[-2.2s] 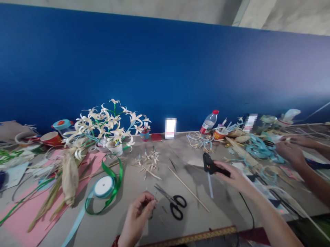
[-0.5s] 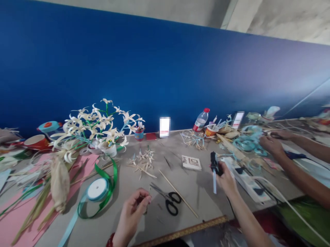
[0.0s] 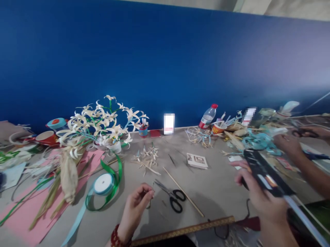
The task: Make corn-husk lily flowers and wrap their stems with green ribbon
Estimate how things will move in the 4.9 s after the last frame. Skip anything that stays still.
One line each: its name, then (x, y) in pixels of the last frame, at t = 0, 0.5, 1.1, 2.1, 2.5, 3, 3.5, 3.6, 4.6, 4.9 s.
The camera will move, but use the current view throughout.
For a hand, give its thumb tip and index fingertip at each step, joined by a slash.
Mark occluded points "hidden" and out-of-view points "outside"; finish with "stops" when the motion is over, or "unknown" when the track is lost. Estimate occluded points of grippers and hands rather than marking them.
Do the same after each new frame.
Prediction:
black hot glue gun: hidden (157, 191) (145, 198) (151, 199) (148, 201) (142, 205) (147, 206) (147, 206) (152, 206) (180, 179)
thin flower stem with husk petals: (151, 199) (146, 194) (144, 195) (145, 199) (145, 200) (144, 202) (144, 202) (145, 202) (145, 198) (144, 190)
left hand: (154, 190)/(152, 195) (148, 188)/(148, 192) (145, 189)/(147, 193) (146, 190)/(148, 196) (146, 191)/(147, 199) (146, 192)/(147, 201) (146, 193)/(147, 200) (146, 192)/(147, 200) (146, 191)/(147, 199) (145, 194)/(145, 196)

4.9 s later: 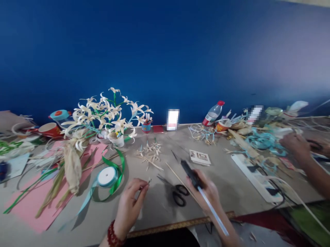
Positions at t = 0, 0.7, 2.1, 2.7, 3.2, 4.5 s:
black hot glue gun: (192, 176) (196, 169) stops
thin flower stem with husk petals: (148, 184) (140, 184) (149, 185) (150, 187) (150, 187) (150, 184)
left hand: (149, 188)/(149, 190) (141, 179)/(142, 184) (150, 178)/(150, 184) (151, 181)/(151, 188) stops
right hand: (190, 179)/(190, 173) (194, 166)/(195, 168) (159, 172)/(159, 173) (157, 172)/(156, 172) (157, 172)/(153, 173) (161, 175)/(158, 165)

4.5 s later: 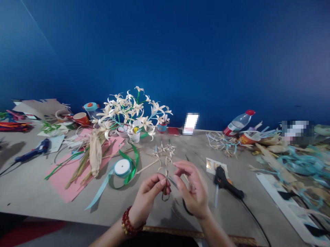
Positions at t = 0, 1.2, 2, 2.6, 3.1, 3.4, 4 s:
black hot glue gun: (223, 180) (224, 180) (235, 177) (274, 185) (198, 197) (195, 196) (193, 196)
curled corn-husk petal: (167, 173) (162, 169) (162, 168) (164, 168) (167, 169) stops
right hand: (178, 177)/(176, 167) (232, 190)/(230, 179) (237, 184)/(232, 178) (253, 183)/(250, 182) (186, 199)/(187, 204) (185, 198)/(187, 204) (183, 196)/(188, 205)

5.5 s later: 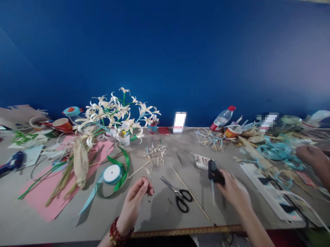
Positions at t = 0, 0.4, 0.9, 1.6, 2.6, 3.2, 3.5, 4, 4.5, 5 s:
thin flower stem with husk petals: (150, 183) (144, 184) (144, 185) (144, 187) (160, 186) stops
curled corn-husk petal: (148, 172) (142, 172) (143, 173) (143, 174) (160, 173) (159, 173) (160, 173) (160, 173) (160, 174) hidden
left hand: (147, 181)/(149, 189) (142, 181)/(145, 188) (69, 178)/(74, 180) (143, 183)/(145, 193) (159, 182)/(161, 192) (160, 182)/(161, 193) (160, 182)/(161, 192) (159, 183)/(161, 193) (160, 185)/(162, 194) (161, 186)/(161, 196)
right hand: (219, 180)/(217, 172) (196, 169)/(195, 170) (189, 184)/(188, 186) (164, 159)/(165, 163) (166, 177)/(166, 178) (165, 177)/(164, 177) (165, 176)/(164, 176) (166, 177)/(167, 173) (166, 179)/(166, 175) (165, 180)/(166, 176)

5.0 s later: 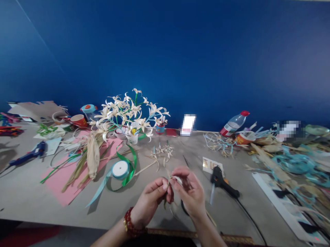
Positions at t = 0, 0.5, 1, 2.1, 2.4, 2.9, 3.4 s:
thin flower stem with husk petals: (168, 185) (165, 182) (161, 177) (154, 177) (155, 177) stops
curled corn-husk petal: (177, 179) (167, 173) (162, 168) (158, 169) (161, 170) stops
left hand: (169, 184)/(169, 194) (166, 181)/(167, 194) (163, 179)/(164, 184) (153, 178)/(153, 181) (155, 180)/(155, 182) stops
right hand: (173, 179)/(174, 175) (179, 177)/(174, 183) (165, 188)/(163, 190) (188, 182)/(184, 181) (188, 176)/(186, 171) (226, 187)/(223, 177) (229, 185)/(227, 178)

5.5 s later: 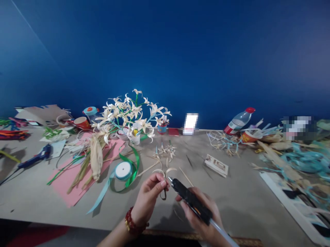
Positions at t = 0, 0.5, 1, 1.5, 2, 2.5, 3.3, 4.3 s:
black hot glue gun: (192, 201) (189, 199) (189, 200) (188, 202) (190, 203) (218, 180) (228, 182) (228, 182)
thin flower stem with husk petals: (165, 180) (165, 180) (166, 180) (165, 181) (166, 182) (159, 177) (158, 179) (166, 180)
left hand: (165, 181)/(163, 183) (166, 182)/(164, 183) (166, 182)/(165, 184) (166, 183)/(164, 185) (166, 183)/(165, 184) (159, 178)/(158, 181) (158, 180)/(157, 183) (166, 179)/(164, 183)
right hand: (183, 200)/(182, 200) (182, 200)/(182, 202) (183, 200)/(184, 203) (183, 202)/(185, 207) (181, 205)/(184, 211) (218, 188)/(216, 180) (189, 166)/(188, 169) (178, 173)/(178, 174)

